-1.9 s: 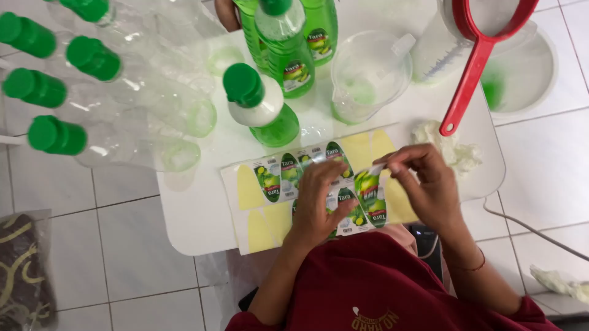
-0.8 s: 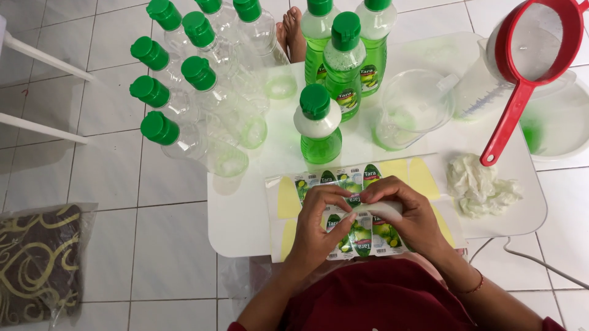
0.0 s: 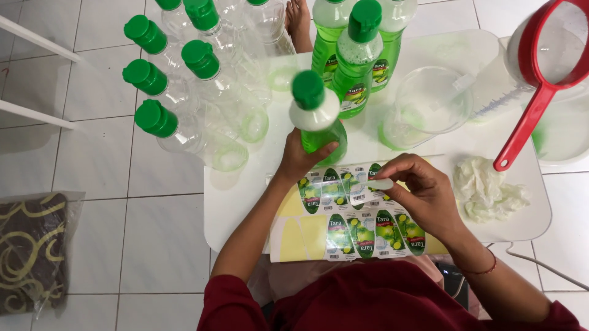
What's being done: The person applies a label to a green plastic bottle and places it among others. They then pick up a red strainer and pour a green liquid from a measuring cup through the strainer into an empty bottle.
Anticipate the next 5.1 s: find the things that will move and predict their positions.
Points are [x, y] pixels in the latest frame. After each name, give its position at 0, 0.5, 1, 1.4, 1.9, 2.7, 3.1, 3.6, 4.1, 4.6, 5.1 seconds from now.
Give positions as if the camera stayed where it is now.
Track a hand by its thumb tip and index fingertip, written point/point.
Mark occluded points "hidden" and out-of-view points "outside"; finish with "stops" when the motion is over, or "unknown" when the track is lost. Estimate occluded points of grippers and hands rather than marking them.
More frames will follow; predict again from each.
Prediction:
Tara lime label sticker: [377, 185] [327, 166] [316, 162] [314, 161] [317, 161] [315, 163] [318, 165] [320, 168] [316, 169] [321, 169] [320, 166]
bottle of green liquid: [318, 120] [306, 127] [298, 129] [298, 129] [301, 129] [297, 131] [300, 132] [301, 134] stops
left hand: [337, 148]/[324, 120] [318, 145]/[316, 125] [289, 138]/[305, 117] [292, 140]/[302, 117] [311, 149]/[304, 120] [322, 156]/[308, 120] [313, 154]/[302, 123] [306, 150]/[305, 124] [314, 154]/[310, 124] stops
right hand: [379, 185]/[381, 174] [340, 166]/[349, 158] [325, 164]/[325, 151] [323, 161]/[323, 146] [322, 162]/[322, 146] [324, 167]/[340, 139] [311, 152]/[328, 124] [316, 162]/[326, 125] [323, 183]/[328, 128] [307, 189]/[326, 123] [329, 181]/[326, 125]

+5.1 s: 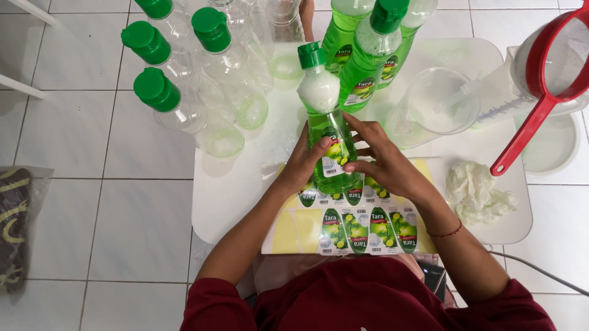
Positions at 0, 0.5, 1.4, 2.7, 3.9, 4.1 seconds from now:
left hand: [330, 140]/[329, 111] [317, 132]/[321, 105] [316, 135]/[321, 107] [319, 130]/[318, 103] [323, 140]/[319, 109] [330, 150]/[321, 113]
right hand: [343, 169]/[344, 113] [325, 174]/[349, 110] [316, 166]/[345, 106] [325, 157]/[342, 105] [330, 164]/[343, 113] [337, 179]/[350, 124]

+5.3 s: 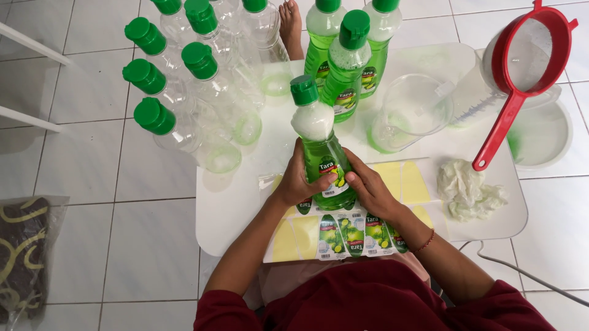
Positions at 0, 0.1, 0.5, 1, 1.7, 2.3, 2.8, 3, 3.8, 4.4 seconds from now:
left hand: [335, 177]/[319, 134] [335, 176]/[320, 135] [329, 164]/[316, 129] [323, 166]/[309, 126] [311, 159]/[309, 127] [331, 184]/[312, 127] [332, 179]/[314, 124] [327, 171]/[314, 128] [330, 174]/[323, 135] [312, 158]/[313, 125]
right hand: [348, 175]/[340, 147] [339, 193]/[340, 148] [333, 191]/[338, 149] [332, 195]/[339, 150] [328, 200]/[338, 150] [346, 178]/[347, 143] [343, 180]/[348, 143] [335, 186]/[342, 145] [330, 182]/[344, 145] [318, 174]/[331, 143]

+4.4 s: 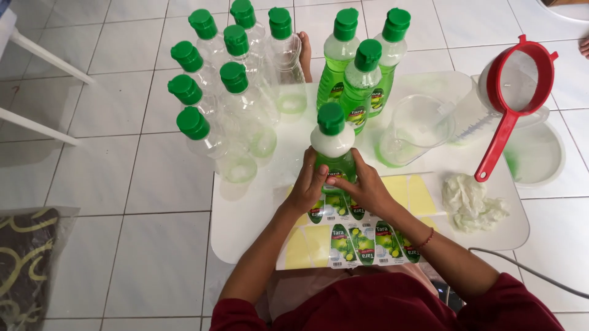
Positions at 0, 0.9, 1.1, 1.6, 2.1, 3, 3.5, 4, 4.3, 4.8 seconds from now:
Tara lime label sticker: [335, 178] [320, 136] [319, 121] [321, 113] [324, 113] [332, 116] stops
bottle of green liquid: [333, 153] [316, 111] [315, 95] [318, 86] [321, 85] [334, 89] stops
empty clear plastic bottle: [219, 149] [219, 149] [219, 149] [219, 149] [219, 149] [219, 149] [227, 147] [310, 160] [368, 168] [383, 200]
green bottle cap: [193, 123] [193, 123] [193, 123] [193, 123] [193, 123] [193, 123] [203, 118] [333, 128] [411, 139] [445, 180]
left hand: [324, 167]/[325, 137] [332, 135]/[302, 108] [331, 120]/[302, 92] [333, 109]/[304, 82] [348, 123]/[307, 82] [328, 142]/[308, 116] [252, 145]/[194, 139] [327, 163]/[304, 139] [381, 173]/[361, 146] [382, 231]/[382, 192]
right hand: [329, 182]/[341, 155] [352, 197]/[347, 155] [350, 195]/[343, 165] [348, 192]/[339, 173] [346, 191]/[338, 173] [346, 193]/[338, 175] [346, 193]/[338, 177] [360, 173]/[364, 130] [377, 134]/[396, 125] [430, 206]/[414, 159]

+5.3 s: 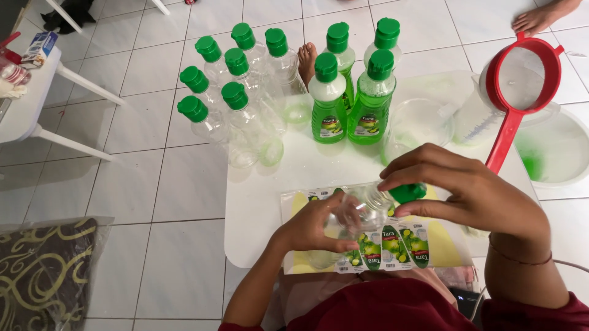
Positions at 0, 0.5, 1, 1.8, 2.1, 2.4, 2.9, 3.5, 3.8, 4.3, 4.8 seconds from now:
empty clear plastic bottle: [348, 221] [279, 154] [266, 150] [263, 158] stops
green bottle cap: [407, 191] [325, 167] [311, 159] stops
red strainer: [521, 89] [521, 89] [521, 89] [521, 89] [521, 89] [461, 103] [431, 128] [431, 128] [431, 128] [444, 113] [425, 120]
tall clear measuring jug: [480, 117] [480, 117] [480, 117] [480, 117] [480, 117] [480, 117] [480, 117] [477, 110] [523, 90] [514, 128] [489, 148]
left hand: [352, 250]/[358, 208] [308, 162]/[277, 148] [293, 157]/[260, 148] [397, 179]/[379, 142] [424, 171]/[389, 131] [429, 163]/[393, 127] [428, 165]/[398, 127] [429, 163]/[405, 120] [422, 156]/[398, 127] [460, 152]/[464, 152] [436, 161]/[439, 158]
right hand: [402, 223]/[388, 193] [318, 178]/[330, 165] [309, 169]/[307, 147] [515, 163]/[557, 148] [507, 162]/[541, 142] [480, 191]/[504, 160] [466, 197]/[472, 164] [533, 110]/[536, 111] outside/[587, 94] [556, 113]/[549, 123] [510, 141]/[512, 150]

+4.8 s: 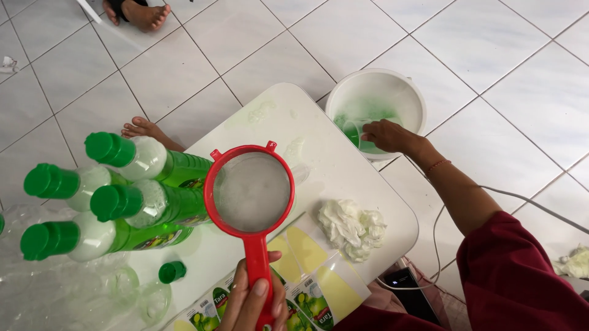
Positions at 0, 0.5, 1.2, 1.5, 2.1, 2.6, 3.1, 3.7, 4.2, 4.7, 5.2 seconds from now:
red strainer: [251, 202] [246, 204] [249, 204] [249, 202] [252, 203] [251, 211] [235, 225] [242, 232] [240, 235] [247, 234] [250, 232]
tall clear measuring jug: [359, 131] [357, 133] [361, 128] [360, 127] [371, 120] [405, 71] [413, 48] [335, 140] [343, 153] [342, 148] [333, 155]
left hand: [265, 280]/[277, 253] [253, 282]/[267, 255] [233, 272]/[256, 257] [234, 269]/[256, 254] [227, 269]/[245, 259] [210, 282]/[234, 270] [180, 299]/[210, 284] [170, 313]/[201, 282] [198, 330]/[182, 287] [201, 317]/[191, 278] [209, 315]/[189, 267]
right hand: [363, 136]/[370, 140] [359, 136]/[366, 143] [359, 136]/[368, 144] [360, 137]/[366, 142] [399, 111]/[397, 112] [445, 62]/[443, 68] [501, 11]/[482, 42] [369, 156]/[328, 99] [367, 136]/[359, 140] [357, 116]/[372, 143] [341, 115]/[351, 135]

